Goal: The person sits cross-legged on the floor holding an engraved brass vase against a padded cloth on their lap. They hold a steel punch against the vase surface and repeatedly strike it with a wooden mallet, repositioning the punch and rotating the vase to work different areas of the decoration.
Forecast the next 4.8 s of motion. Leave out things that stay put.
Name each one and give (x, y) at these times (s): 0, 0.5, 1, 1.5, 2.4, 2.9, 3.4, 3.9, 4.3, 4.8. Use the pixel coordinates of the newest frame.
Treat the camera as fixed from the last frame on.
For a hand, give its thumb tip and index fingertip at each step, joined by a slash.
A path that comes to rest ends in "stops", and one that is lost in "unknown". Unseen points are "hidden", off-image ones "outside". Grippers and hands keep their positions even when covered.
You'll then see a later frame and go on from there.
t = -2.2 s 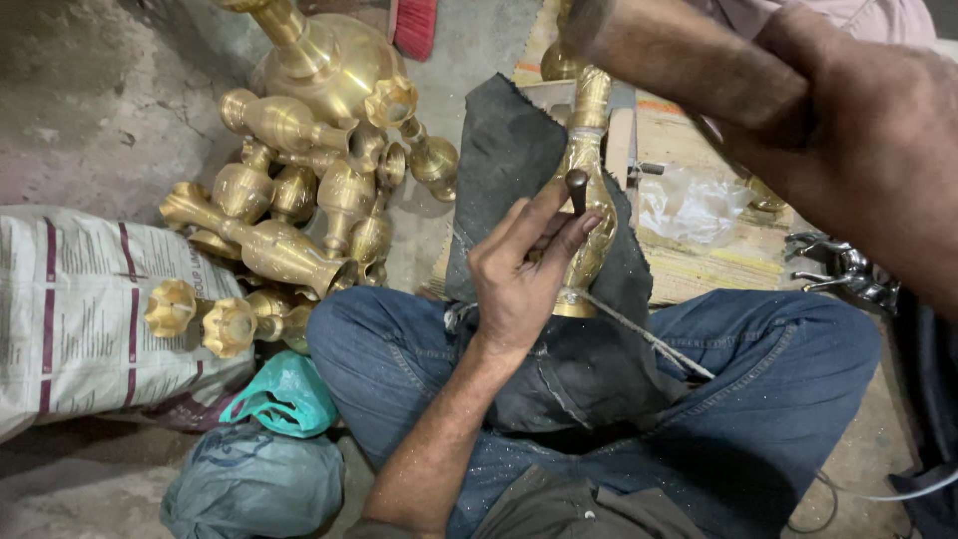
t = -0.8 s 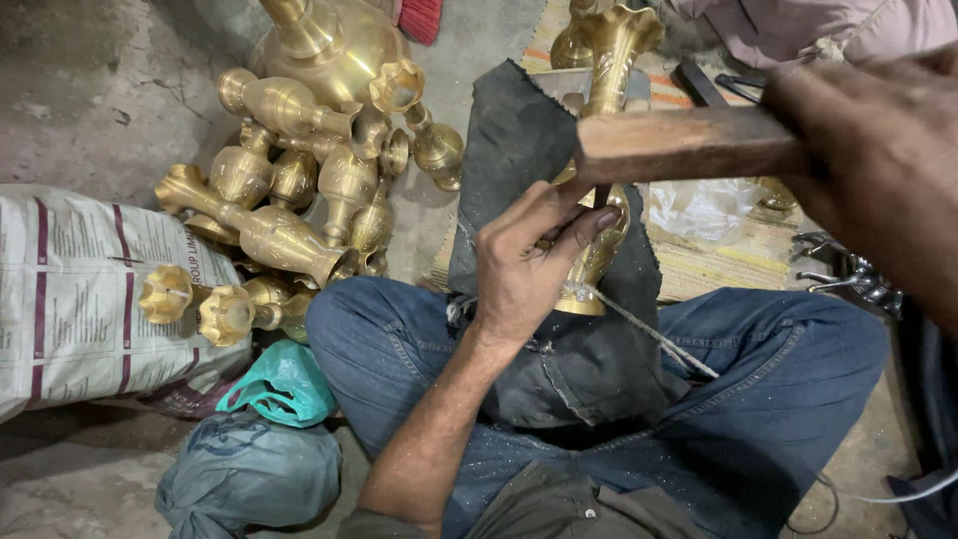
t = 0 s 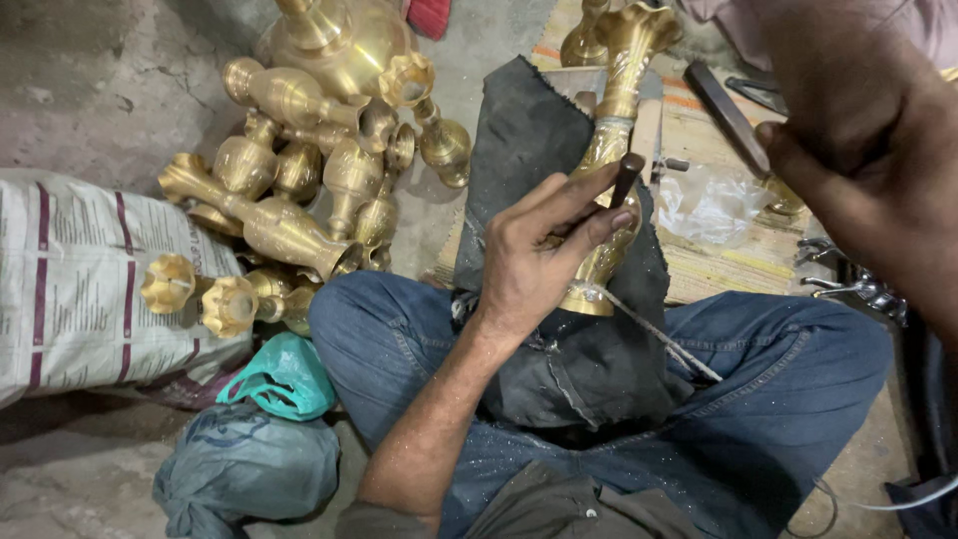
wooden block mallet: (831, 67) (820, 139) (733, 151) (776, 131) (657, 180) (730, 171) (752, 182) (822, 222) (887, 182) (814, 236)
steel punch: (623, 184) (629, 181) (628, 193) (631, 186) (529, 171) (650, 201) (648, 204) (652, 204) (658, 205) (661, 206)
left hand: (617, 221)/(614, 166) (625, 220)/(619, 162) (627, 221)/(626, 186) (623, 226)/(628, 170) (541, 173)/(526, 132) (638, 241)/(650, 192) (631, 241)/(642, 195) (632, 241)/(650, 192) (634, 241)/(658, 196) (636, 241)/(665, 191)
right hand: (768, 146)/(799, 109) (762, 171)/(781, 147) (776, 176)/(802, 150) (764, 172)/(802, 128) (608, 229)/(629, 175) (710, 232)/(751, 174) (767, 215)/(806, 186) (762, 228)/(806, 210) (775, 222)/(809, 225) (763, 247)/(808, 233)

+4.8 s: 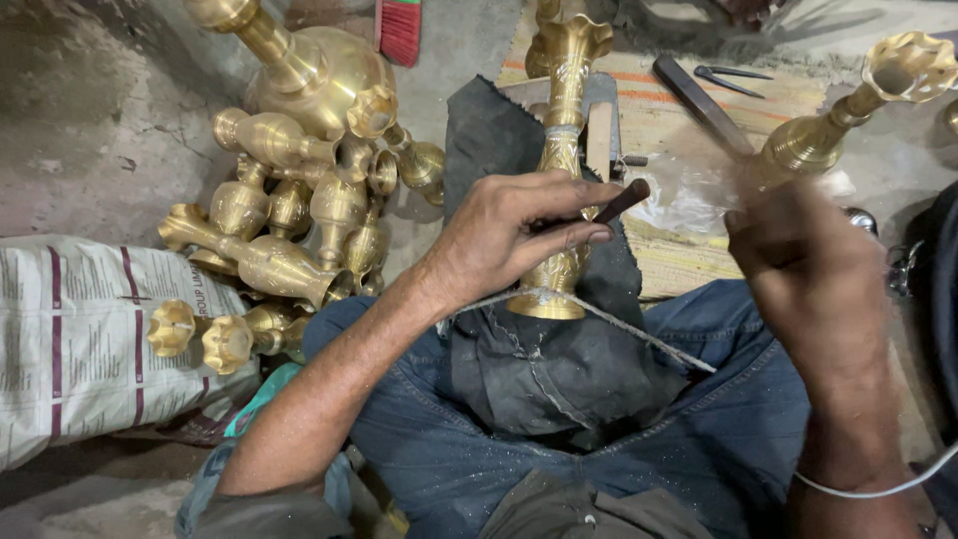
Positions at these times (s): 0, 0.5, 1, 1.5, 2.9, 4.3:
wooden block mallet: (778, 217) (732, 205) (828, 186) (730, 223) (769, 256) (707, 211)
steel punch: (618, 205) (623, 206) (627, 211) (629, 217) (638, 237) (540, 187)
left hand: (598, 241)/(620, 190) (599, 238)/(626, 191) (606, 245)/(633, 195) (610, 251)/(643, 204) (609, 264)/(653, 223) (552, 223)/(544, 174)
right hand: (732, 233)/(771, 215) (743, 220)/(779, 196) (733, 226)/(768, 223) (749, 244)/(777, 247) (766, 259)/(785, 261) (717, 242)/(744, 218)

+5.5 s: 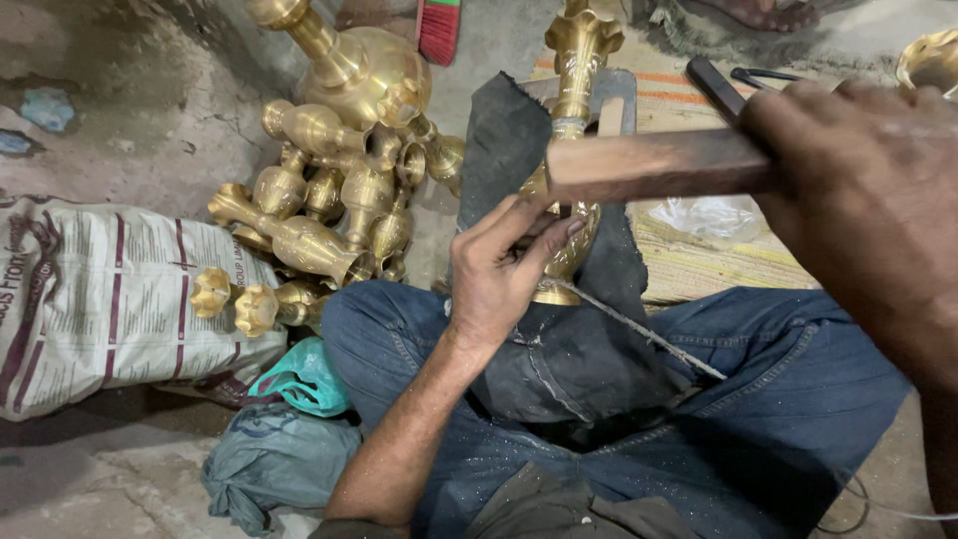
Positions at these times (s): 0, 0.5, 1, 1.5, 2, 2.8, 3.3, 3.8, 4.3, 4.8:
wooden block mallet: (666, 165) (681, 149) (667, 151) (683, 120) (653, 169) (645, 171) (670, 144) (659, 171) (689, 144) (654, 179)
left hand: (570, 225)/(561, 195) (564, 230)/(555, 188) (567, 231)/(555, 192) (568, 231)/(559, 192) (575, 233)/(562, 200) (575, 240)/(565, 207) (572, 237)/(562, 194) (577, 239)/(572, 208) (575, 248)/(567, 202) (579, 248)/(569, 214)
right hand: (730, 178)/(764, 136) (723, 175)/(756, 138) (729, 180)/(767, 142) (728, 183)/(755, 144) (723, 187)/(753, 147) (720, 186)/(746, 143) (724, 190)/(752, 148) (727, 178)/(751, 145) (723, 191)/(746, 147) (723, 191)/(744, 159)

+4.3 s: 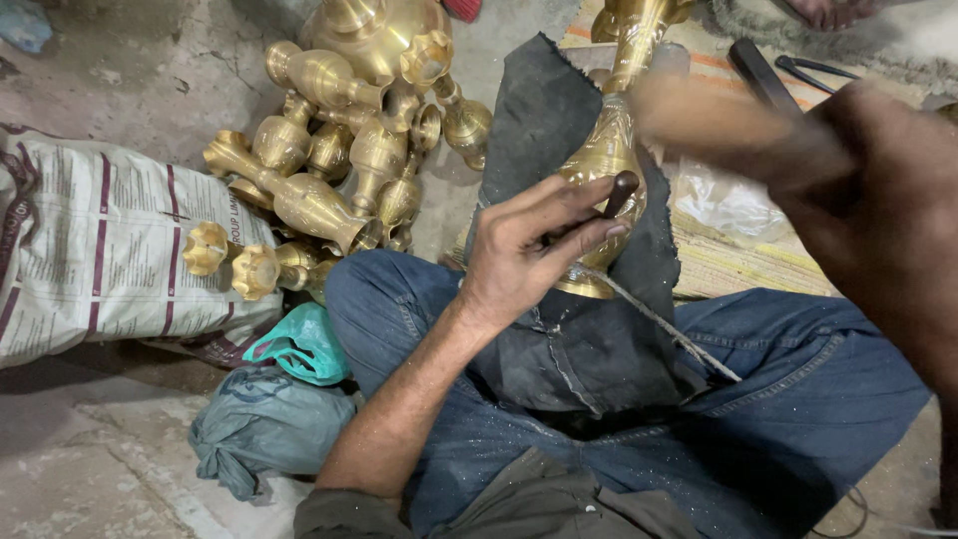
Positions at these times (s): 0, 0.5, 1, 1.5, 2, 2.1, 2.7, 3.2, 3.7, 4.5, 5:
wooden block mallet: (745, 135) (702, 170) (746, 153) (701, 178) (749, 152) (696, 180) (696, 189) (709, 194) (891, 145) (727, 206) (734, 203)
steel punch: (618, 198) (614, 208) (617, 199) (608, 218) (614, 206) (605, 217) hidden hidden (616, 220) hidden hidden
left hand: (609, 236)/(606, 187) (613, 237)/(607, 200) (603, 236)/(606, 186) (608, 239)/(607, 204) (602, 240)/(604, 188) (604, 241)/(608, 201) (600, 249)/(604, 223) (600, 251)/(602, 217) (603, 252)/(610, 203) (608, 249)/(621, 197) (604, 246)/(618, 197)
right hand: (775, 190)/(810, 145) (776, 190)/(808, 157) (777, 190)/(815, 163) (779, 189)/(808, 156) (774, 188)/(815, 157) (778, 193)/(812, 159) (773, 193)/(802, 165) (759, 212)/(780, 170) (769, 185)/(796, 200) (782, 219)/(814, 195) (788, 222)/(817, 198)

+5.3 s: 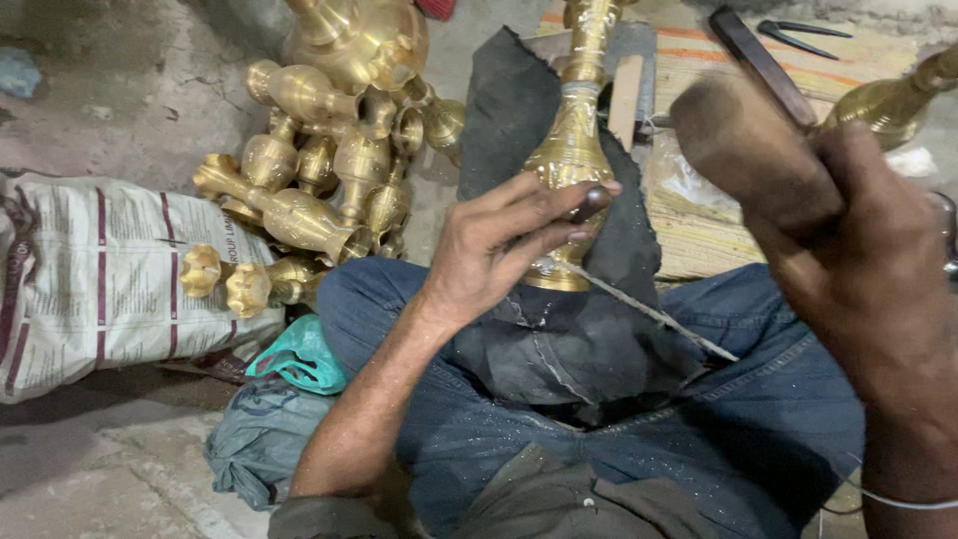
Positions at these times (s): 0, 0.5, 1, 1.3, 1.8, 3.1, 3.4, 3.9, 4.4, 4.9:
wooden block mallet: (760, 157) (737, 157) (704, 179) (779, 128) (696, 187) (672, 123) (713, 173) (715, 210) (794, 185) (826, 166)
steel punch: (588, 205) (583, 200) (590, 201) (594, 202) hidden (599, 199) (612, 209) (593, 221) (615, 210) (618, 209)
left hand: (570, 240)/(581, 189) (576, 234)/(573, 181) (582, 240)/(585, 188) (580, 242)/(592, 189) (575, 243)/(583, 203) (588, 246)/(594, 196) (594, 247)/(602, 201) (593, 247)/(604, 202) (590, 249)/(609, 200) (597, 246)/(612, 198)
right hand: (755, 202)/(793, 172) (770, 171)/(812, 141) (769, 174)/(802, 152) (757, 192)/(783, 170) (742, 194)/(778, 168) (648, 187)/(684, 164) (731, 228)/(757, 157) (787, 239)/(804, 203) (782, 217)/(829, 197) (776, 200)/(844, 177)

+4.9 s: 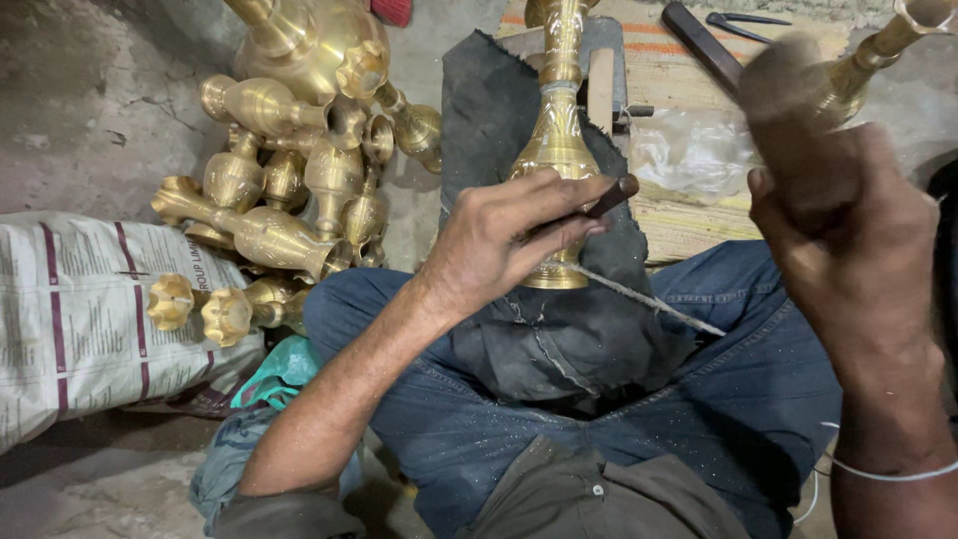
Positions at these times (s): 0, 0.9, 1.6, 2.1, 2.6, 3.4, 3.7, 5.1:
wooden block mallet: (801, 142) (829, 146) (794, 166) (813, 151) (854, 126) (745, 173) (801, 155) (754, 169)
right hand: (757, 178)/(818, 151) (751, 186)/(791, 172) (749, 188)/(786, 187) (742, 203)/(793, 156) (740, 186)/(791, 168) (756, 200)/(791, 169) (751, 188)/(803, 154) (742, 200)/(775, 162)

